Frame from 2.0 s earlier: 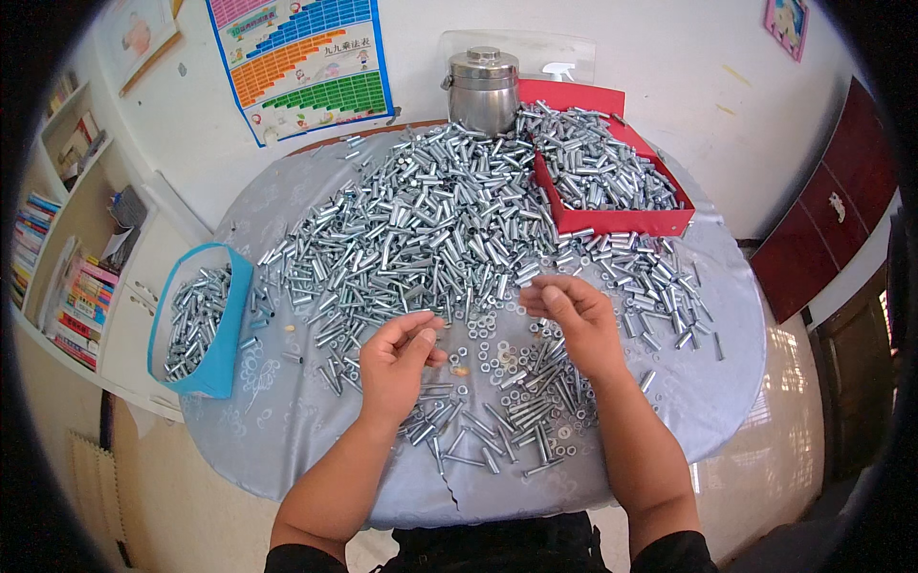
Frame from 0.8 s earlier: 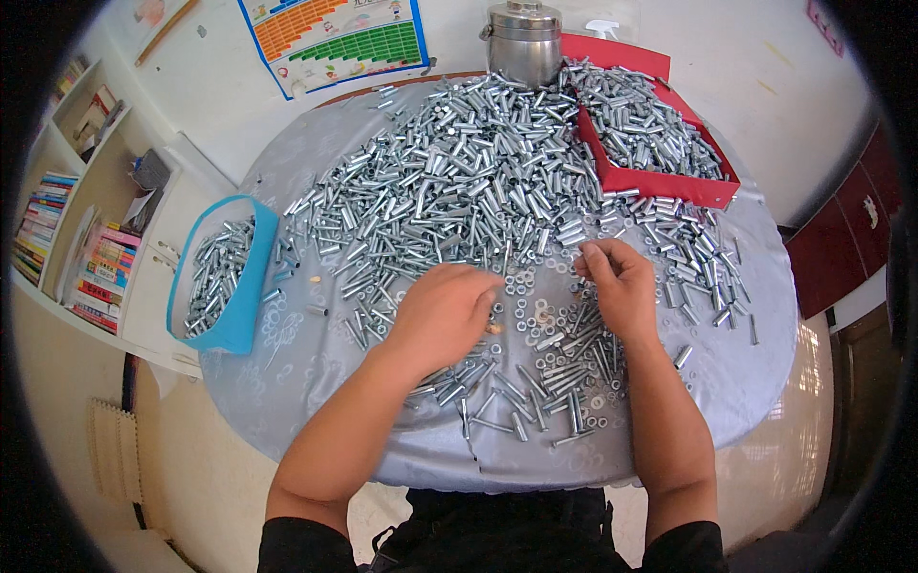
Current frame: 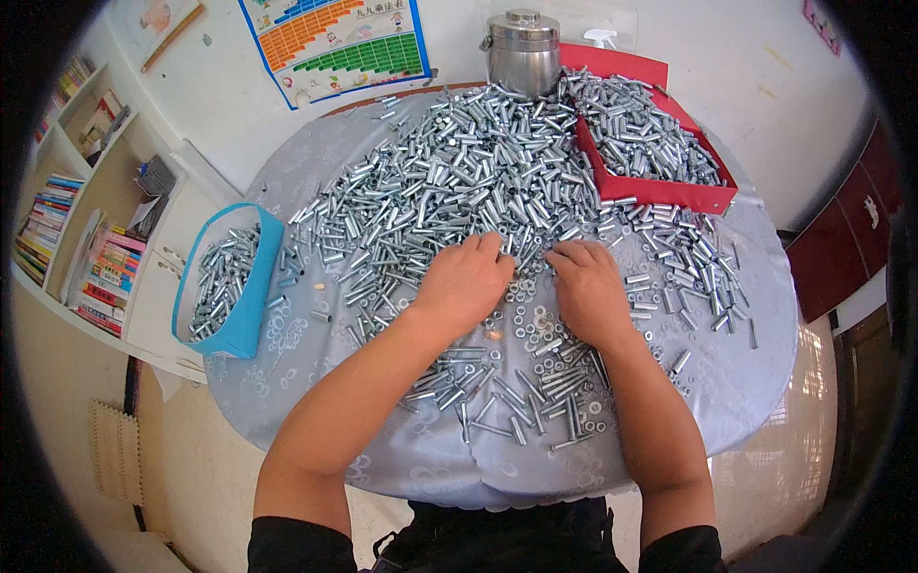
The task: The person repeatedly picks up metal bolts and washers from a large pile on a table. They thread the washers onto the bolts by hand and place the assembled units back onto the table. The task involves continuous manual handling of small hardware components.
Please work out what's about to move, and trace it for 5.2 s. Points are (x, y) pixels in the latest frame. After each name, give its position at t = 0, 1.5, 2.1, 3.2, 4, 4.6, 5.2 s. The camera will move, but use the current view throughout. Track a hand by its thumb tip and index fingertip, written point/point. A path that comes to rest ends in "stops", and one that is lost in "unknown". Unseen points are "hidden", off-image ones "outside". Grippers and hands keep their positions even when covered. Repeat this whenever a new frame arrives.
silver metal sleeve: hidden (528, 296) (520, 302) (518, 302) (497, 295) stops
left hand: (492, 281)/(492, 273) (481, 309)/(494, 300) (485, 311)/(497, 300) (495, 317)/(505, 297) (480, 304)/(488, 291) stops
right hand: (562, 278)/(553, 256) (546, 304)/(537, 289) (539, 310)/(532, 296) (540, 303)/(537, 294) (562, 313)/(562, 306) (565, 301)/(565, 297) (561, 297)/(560, 290)

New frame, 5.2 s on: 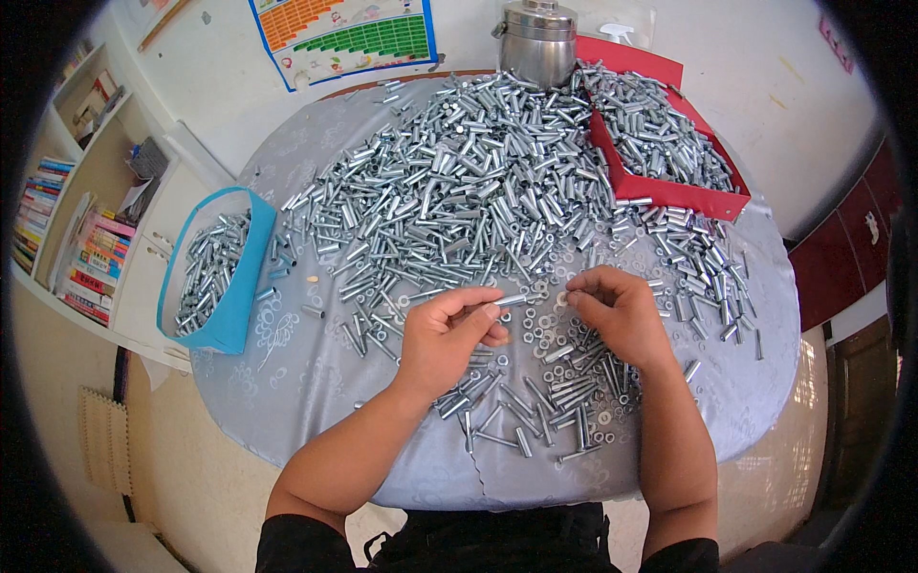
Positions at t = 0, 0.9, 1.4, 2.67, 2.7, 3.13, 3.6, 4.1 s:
small flat washer: (564, 298) (543, 303) (533, 301) (533, 300) (533, 300) (533, 300) (533, 304) (519, 288)
right hand: (573, 301)/(572, 293) (550, 313)/(544, 303) (560, 304)/(552, 289) (551, 313)/(553, 301) (551, 313)/(553, 301) (551, 313)/(553, 304) (566, 297)/(562, 285) (586, 289)/(590, 279)

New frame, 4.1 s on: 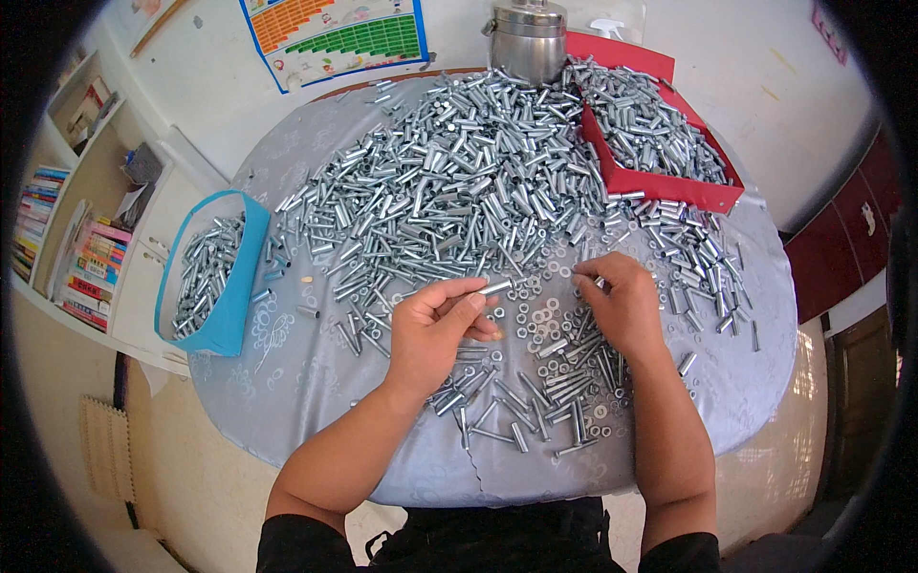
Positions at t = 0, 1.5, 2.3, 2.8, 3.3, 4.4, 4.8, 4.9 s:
silver bolt: (498, 286) (510, 302) (512, 302) (512, 305) (511, 303) (512, 306) (514, 307) (519, 314)
silver metal sleeve: (496, 288) (509, 302) (509, 302) (510, 305) (509, 303) (512, 306) (516, 306) (522, 313)
small flat washer: (512, 284) (526, 301) (526, 302) (528, 305) (529, 303) (530, 304) (532, 303) (539, 309)
left hand: (479, 300)/(484, 284) (489, 310)/(498, 295) (490, 311)/(498, 295) (490, 311)/(498, 296) (491, 312)/(498, 296) (492, 316)/(499, 300) (492, 319)/(499, 301) (477, 306)/(483, 287)
right hand: (579, 283)/(583, 274) (544, 305)/(540, 305) (542, 313)/(543, 308) (544, 300)/(543, 305) (539, 313)/(538, 305) (535, 310)/(533, 314) (540, 304)/(535, 305) (545, 313)/(541, 315)

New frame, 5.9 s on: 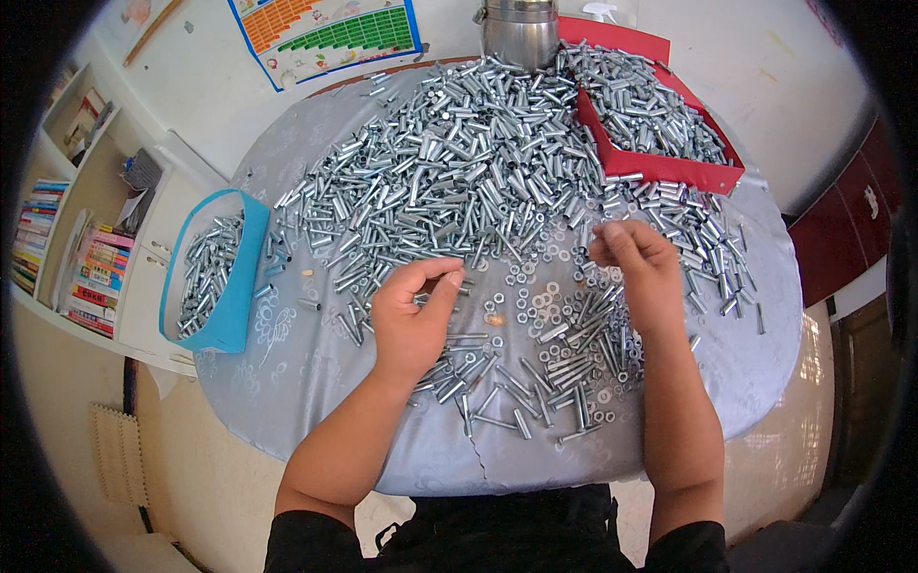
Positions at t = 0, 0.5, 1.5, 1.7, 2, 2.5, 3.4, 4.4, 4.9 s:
silver bolt: hidden (515, 251) (550, 274) (530, 290) (499, 283) stops
small bunch of metal sleeves: hidden (645, 261) (645, 261) (645, 261) (643, 259) (639, 256) (552, 289) (530, 310) (530, 310)
left hand: (452, 277)/(455, 265) (457, 276)/(459, 263) (485, 296)/(488, 277) (499, 312)/(505, 292) (477, 295)/(482, 282) (474, 294)/(477, 283) (470, 290)/(473, 280) (472, 293)/(475, 282) (477, 293)/(480, 283)
right hand: (606, 233)/(595, 230) (522, 280)/(519, 260) (562, 272)/(556, 267) (545, 291)/(538, 284) (602, 237)/(594, 234) (640, 263)/(647, 256) (561, 305)/(548, 279) (558, 275)/(550, 248) (551, 271)/(546, 254)

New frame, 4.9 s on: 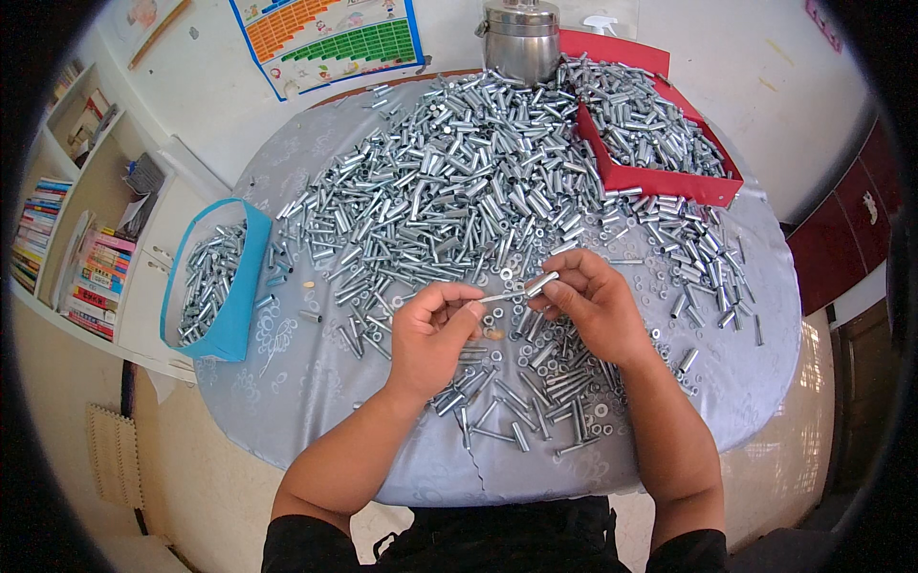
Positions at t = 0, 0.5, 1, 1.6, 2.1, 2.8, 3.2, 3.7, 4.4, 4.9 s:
silver metal sleeve: (542, 284) (521, 299) (506, 300) (488, 286) (493, 286) (497, 292) (506, 296) (495, 289) stops
small flat washer: hidden hidden hidden hidden (525, 273) (523, 286) (523, 295) (510, 286) stops
right hand: (551, 287)/(545, 270) (540, 304)/(535, 292) (544, 300)/(541, 282) (542, 293)/(527, 281) (535, 282)/(532, 274) (536, 295)/(527, 285) (540, 291)/(534, 286) (579, 284)/(580, 270) (564, 302)/(557, 291) (555, 310)/(547, 304)

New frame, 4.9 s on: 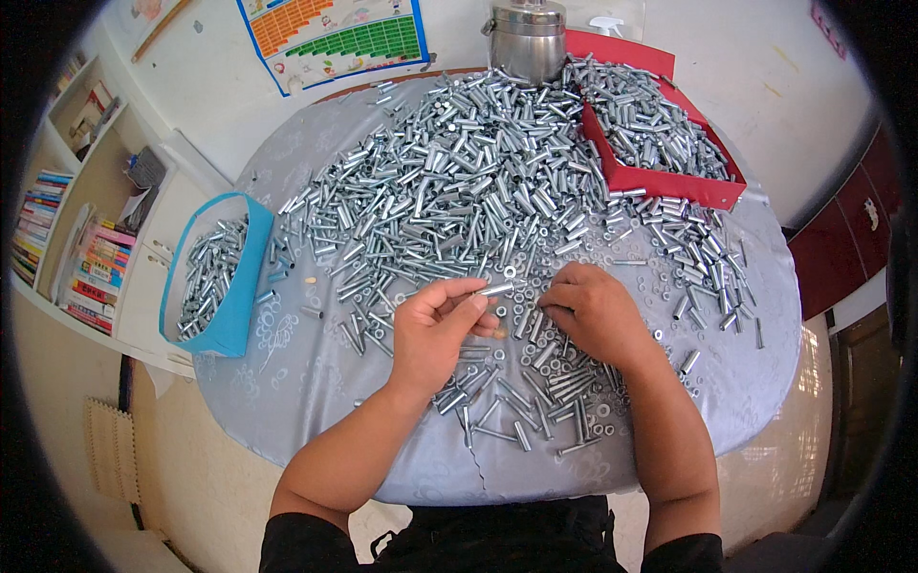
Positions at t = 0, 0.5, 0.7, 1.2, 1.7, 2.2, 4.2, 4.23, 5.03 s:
small flat washer: (514, 285) (515, 286) (515, 287) (523, 293) (525, 294) stops
right hand: (558, 310)/(550, 304) (556, 310)/(553, 302) (554, 304)/(557, 295) (541, 300)/(542, 293) (545, 295)/(539, 288) (540, 302)/(536, 290) (545, 286)/(545, 296) (544, 285)/(543, 295) (546, 303)/(547, 308)

